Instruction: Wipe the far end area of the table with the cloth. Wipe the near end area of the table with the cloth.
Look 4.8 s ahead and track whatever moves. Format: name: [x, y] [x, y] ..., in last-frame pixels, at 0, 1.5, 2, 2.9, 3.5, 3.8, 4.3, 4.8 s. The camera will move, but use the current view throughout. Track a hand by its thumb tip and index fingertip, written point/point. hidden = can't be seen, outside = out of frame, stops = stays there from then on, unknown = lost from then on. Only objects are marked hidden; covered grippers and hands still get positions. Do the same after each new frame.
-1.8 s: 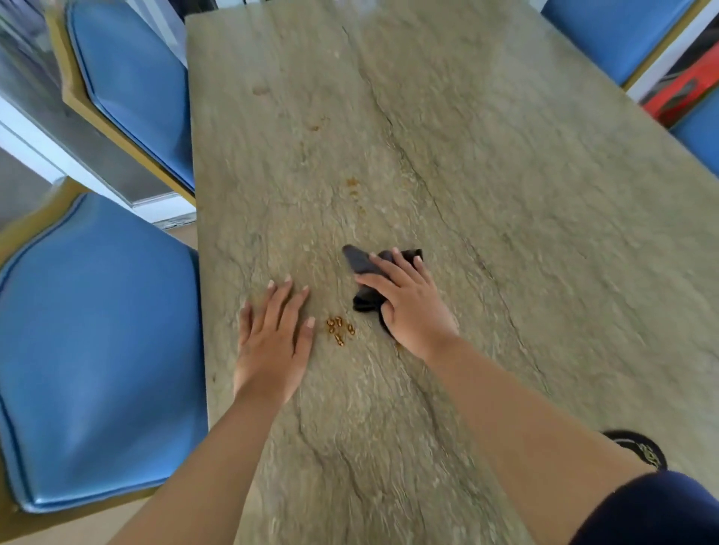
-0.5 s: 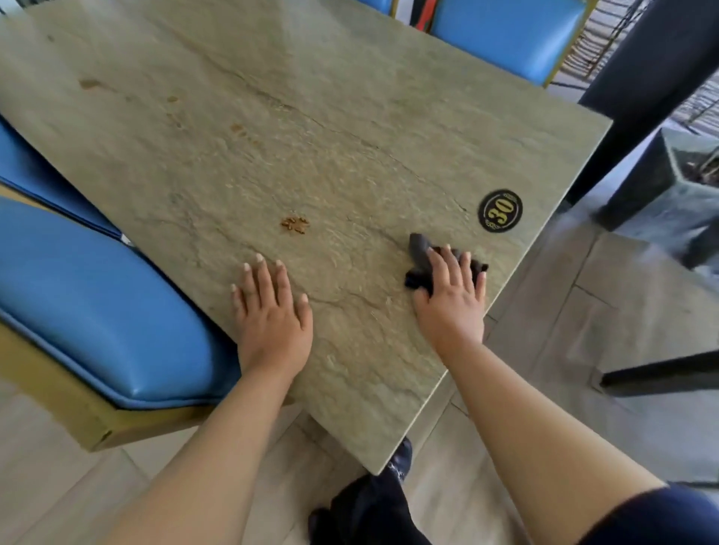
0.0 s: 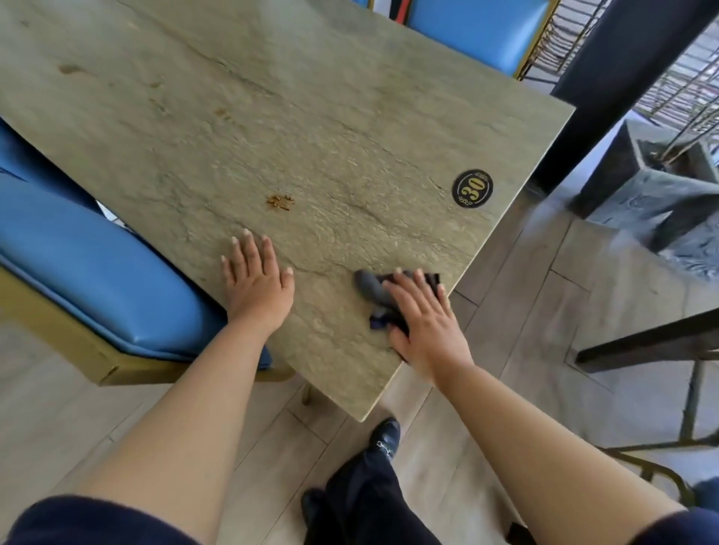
dark gray cleaning cloth: [393, 297] [308, 176] [287, 191] [237, 141] [330, 143] [256, 115] [242, 100] [234, 74]
left hand: [285, 265]/[260, 234] [235, 181]/[237, 159] [202, 159]/[214, 131] [172, 131]/[186, 113] [191, 124]/[190, 116] [191, 123]/[190, 114] [178, 107]/[180, 99] [131, 90]/[142, 87]
right hand: [389, 322]/[388, 279] [299, 184]/[309, 161] [264, 188]/[303, 181] [228, 148]/[244, 124] [314, 138]/[348, 139] [249, 124]/[259, 98] [230, 111]/[242, 82] [223, 78]/[240, 59]

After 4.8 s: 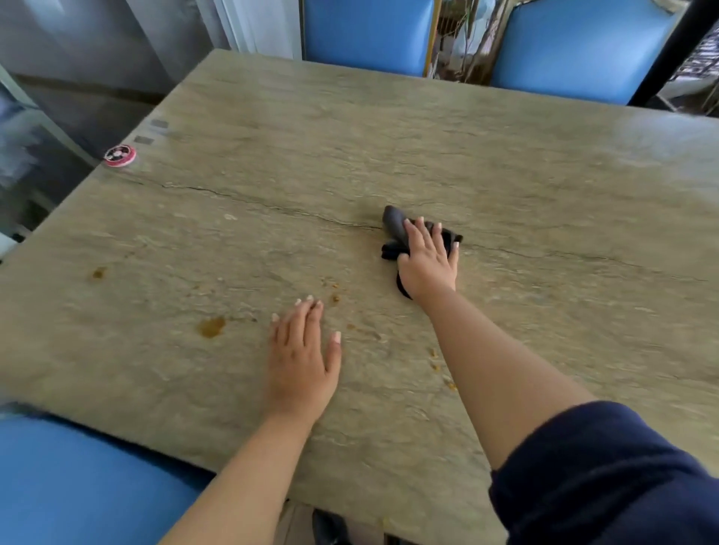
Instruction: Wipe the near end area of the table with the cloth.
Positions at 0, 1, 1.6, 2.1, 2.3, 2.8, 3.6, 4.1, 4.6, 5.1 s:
dark gray cleaning cloth: [413, 240] [346, 269] [287, 264] [263, 282] [274, 276] [248, 221] [138, 223] [102, 240] [113, 283] [110, 251]
left hand: [333, 331]/[316, 307] [268, 322]/[266, 312] [253, 325]/[241, 308] [236, 327]/[231, 316] [256, 283]/[255, 265] [265, 238]/[277, 207] [141, 237]/[164, 209] [107, 253]/[128, 220] [104, 290]/[122, 251] [39, 307]/[25, 267]
right hand: [407, 252]/[409, 218] [349, 282]/[334, 250] [282, 265]/[269, 248] [271, 274]/[254, 253] [313, 270]/[317, 244] [301, 270]/[317, 241] [176, 252]/[203, 224] [160, 252]/[200, 225] [160, 253]/[196, 228] [67, 257]/[111, 219]

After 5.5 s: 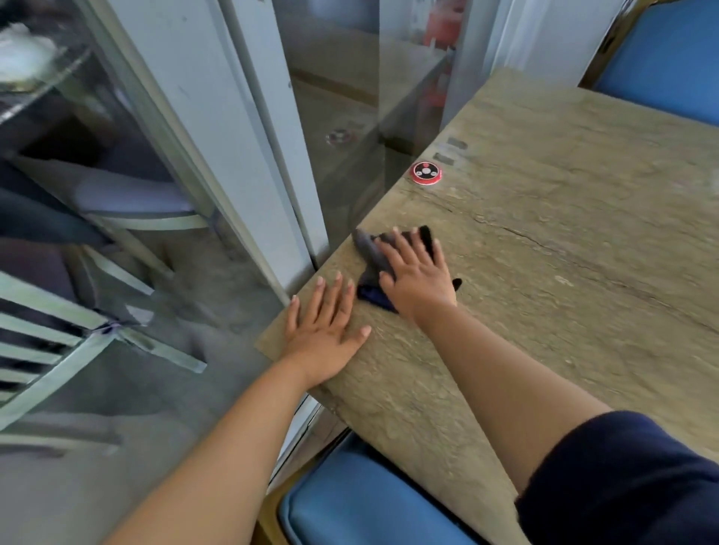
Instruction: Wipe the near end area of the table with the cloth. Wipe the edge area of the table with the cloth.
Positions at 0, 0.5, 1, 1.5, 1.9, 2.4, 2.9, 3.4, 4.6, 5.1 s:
dark gray cleaning cloth: [393, 266] [369, 323] [376, 365] [494, 345] [527, 385] [564, 448] [604, 478] [608, 493] outside outside
left hand: [366, 323]/[352, 278] [355, 301]/[337, 271] [349, 296]/[350, 274] [420, 340]/[422, 299] [422, 343]/[423, 300] [512, 381]/[520, 330] [542, 401]/[537, 346] [543, 403]/[538, 347] [649, 434]/[645, 382] [666, 446]/[640, 384]
right hand: [381, 270]/[380, 236] [352, 333]/[355, 290] [371, 372]/[357, 322] [484, 353]/[486, 311] [514, 401]/[511, 360] [544, 486]/[539, 423] [575, 506]/[578, 447] [584, 520]/[571, 463] outside/[681, 512] outside

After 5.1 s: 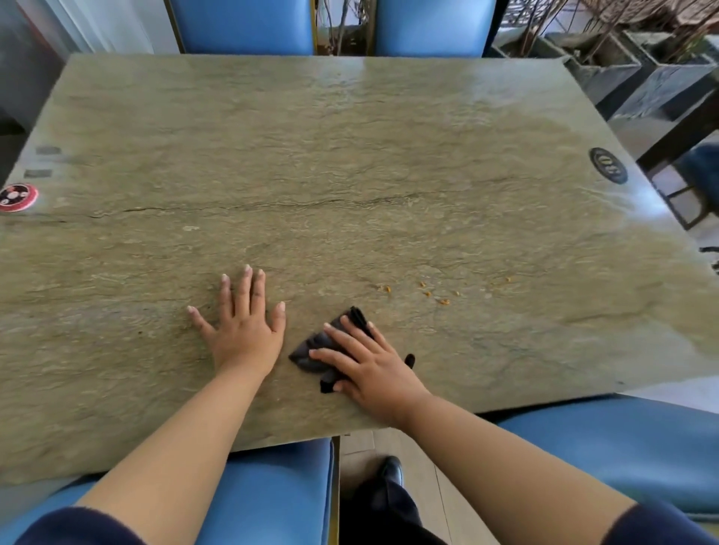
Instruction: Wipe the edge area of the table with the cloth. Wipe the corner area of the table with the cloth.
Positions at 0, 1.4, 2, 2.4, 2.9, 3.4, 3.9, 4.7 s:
dark gray cleaning cloth: [335, 349] [508, 308] [463, 265] [416, 332] [443, 331] [419, 385] [384, 383] [439, 311]
left hand: [278, 301]/[254, 271] [378, 290]/[377, 259] [382, 289]/[374, 258] [371, 291]/[374, 258] [372, 292]/[375, 259] [373, 293]/[376, 259] [363, 288]/[375, 262] [375, 292]/[377, 259]
right hand: [334, 381]/[316, 349] [499, 314]/[525, 301] [472, 262]/[461, 235] [431, 338]/[403, 323] [451, 343]/[433, 314] [444, 392]/[417, 371] [366, 395]/[369, 358] [427, 307]/[431, 278]

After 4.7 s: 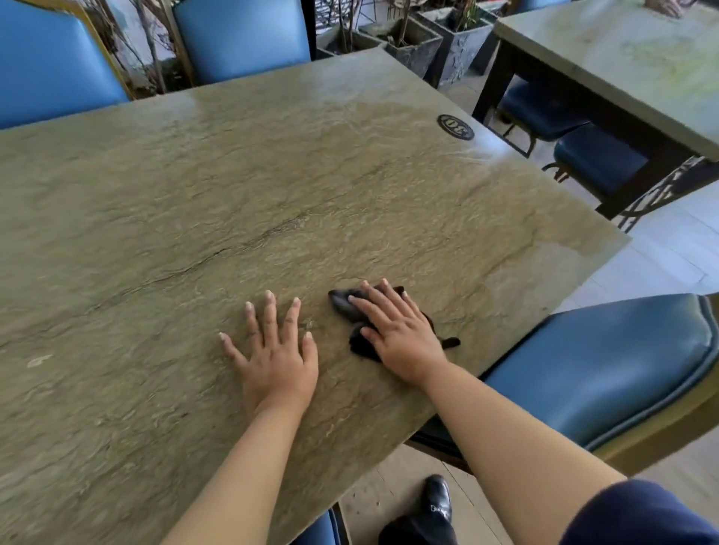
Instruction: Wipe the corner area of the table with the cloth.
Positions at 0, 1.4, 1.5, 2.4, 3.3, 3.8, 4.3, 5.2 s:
dark gray cleaning cloth: [374, 321] [363, 354] [374, 358] [451, 334] [522, 283] [492, 246] [496, 257] [568, 242]
left hand: [304, 332]/[291, 296] [288, 381]/[283, 345] [292, 367]/[282, 338] [463, 339]/[440, 296] [540, 292]/[524, 265] [504, 244]/[483, 219] [468, 253]/[435, 247] [540, 243]/[502, 228]
right hand: [361, 324]/[353, 292] [359, 361]/[336, 335] [366, 342]/[345, 321] [441, 273]/[420, 242] [523, 219]/[505, 202] [521, 214]/[503, 200] [496, 275]/[470, 238] [574, 247]/[546, 224]

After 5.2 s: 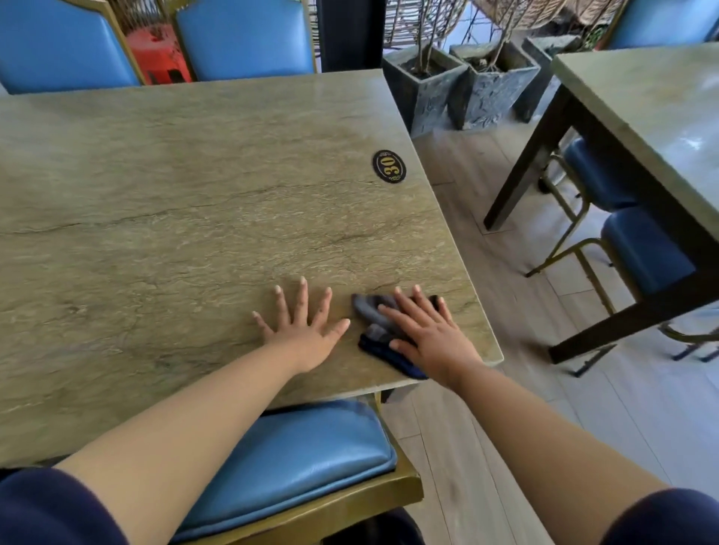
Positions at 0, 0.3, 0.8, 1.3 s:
dark gray cleaning cloth: [393, 330] [411, 335] [454, 407] [425, 305]
left hand: [347, 319]/[330, 288] [350, 333]/[330, 289] [357, 352]/[342, 335] [356, 308]/[344, 284]
right hand: [389, 339]/[384, 301] [409, 336]/[403, 304] [453, 385]/[435, 376] [423, 308]/[412, 276]

